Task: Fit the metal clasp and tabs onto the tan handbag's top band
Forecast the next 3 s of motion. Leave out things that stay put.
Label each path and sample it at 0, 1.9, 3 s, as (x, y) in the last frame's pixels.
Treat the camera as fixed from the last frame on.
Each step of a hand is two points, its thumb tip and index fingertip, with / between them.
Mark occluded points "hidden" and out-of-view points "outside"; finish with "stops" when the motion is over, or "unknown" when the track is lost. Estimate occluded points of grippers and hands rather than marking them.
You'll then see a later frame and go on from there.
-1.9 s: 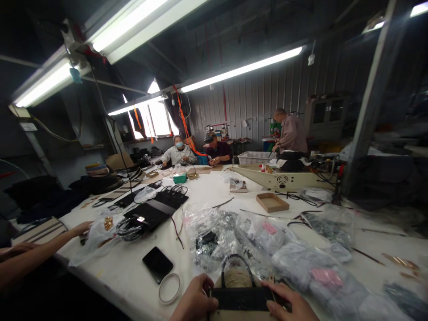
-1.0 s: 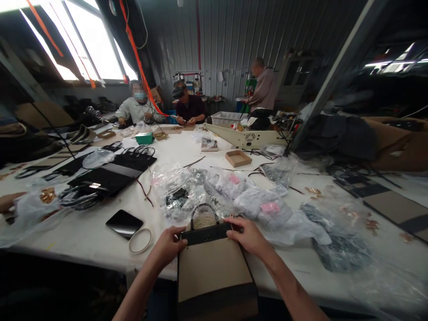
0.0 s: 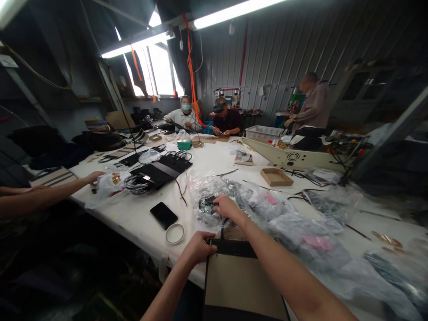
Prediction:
tan handbag with black top band: (241, 285) hidden (236, 294)
left hand: (215, 251)/(217, 237) (218, 243)/(215, 229) (224, 246)/(228, 237)
right hand: (215, 208)/(213, 206) (214, 199)/(211, 200) (248, 267)/(241, 260)

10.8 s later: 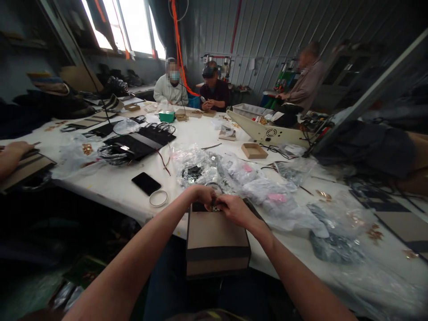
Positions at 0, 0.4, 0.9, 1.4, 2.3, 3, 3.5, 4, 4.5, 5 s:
long dark metal hand tool: (257, 214) (257, 214) (257, 214) (257, 214) (257, 214) (257, 214) (252, 206) (256, 201) (231, 199) (231, 203)
right hand: (219, 206)/(214, 208) (219, 206)/(215, 207) (218, 207)/(215, 210) (221, 214)/(215, 213) (222, 214)/(215, 212) (223, 213)/(215, 215) (248, 205)/(249, 203) (253, 190)/(252, 193) (227, 187)/(228, 204) (229, 189)/(229, 205)

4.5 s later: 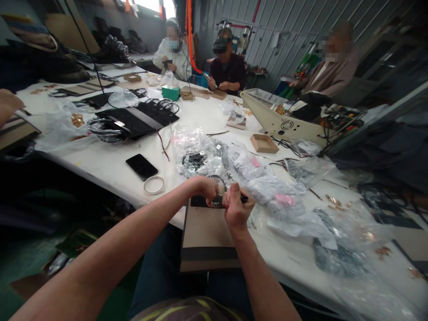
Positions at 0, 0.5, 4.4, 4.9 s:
long dark metal hand tool: (237, 199) (237, 204) (235, 205) (229, 197)

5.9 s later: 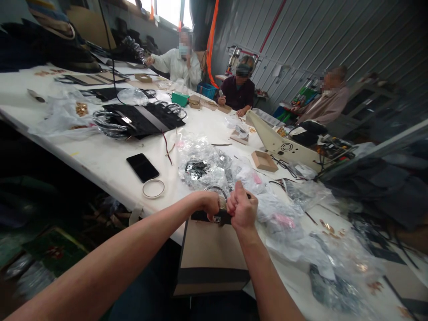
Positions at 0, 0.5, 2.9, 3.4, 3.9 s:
long dark metal hand tool: (237, 205) (240, 204) (234, 204) (243, 218) (230, 204)
right hand: (239, 181)/(241, 202) (238, 177)/(242, 199) (230, 182)/(234, 204) (249, 200)/(245, 222) (230, 174)/(231, 194)

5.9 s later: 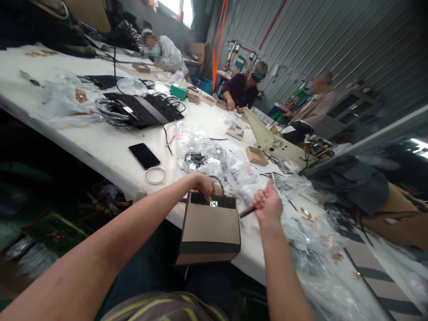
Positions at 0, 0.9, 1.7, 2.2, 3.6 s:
tan handbag with black top band: (210, 228) (214, 230) (220, 248) (214, 223) (207, 224)
small silver metal clasp: (213, 203) (219, 204) (221, 227) (219, 196) (212, 200)
long dark metal hand tool: (255, 207) hidden hidden (249, 223) hidden
left hand: (209, 201)/(212, 199) (215, 207)/(220, 205) (209, 227)/(205, 180) (205, 196)/(196, 197) unknown
right hand: (262, 176)/(262, 195) (234, 199)/(230, 189) (242, 225)/(237, 216) (236, 201)/(234, 190) (228, 201)/(228, 191)

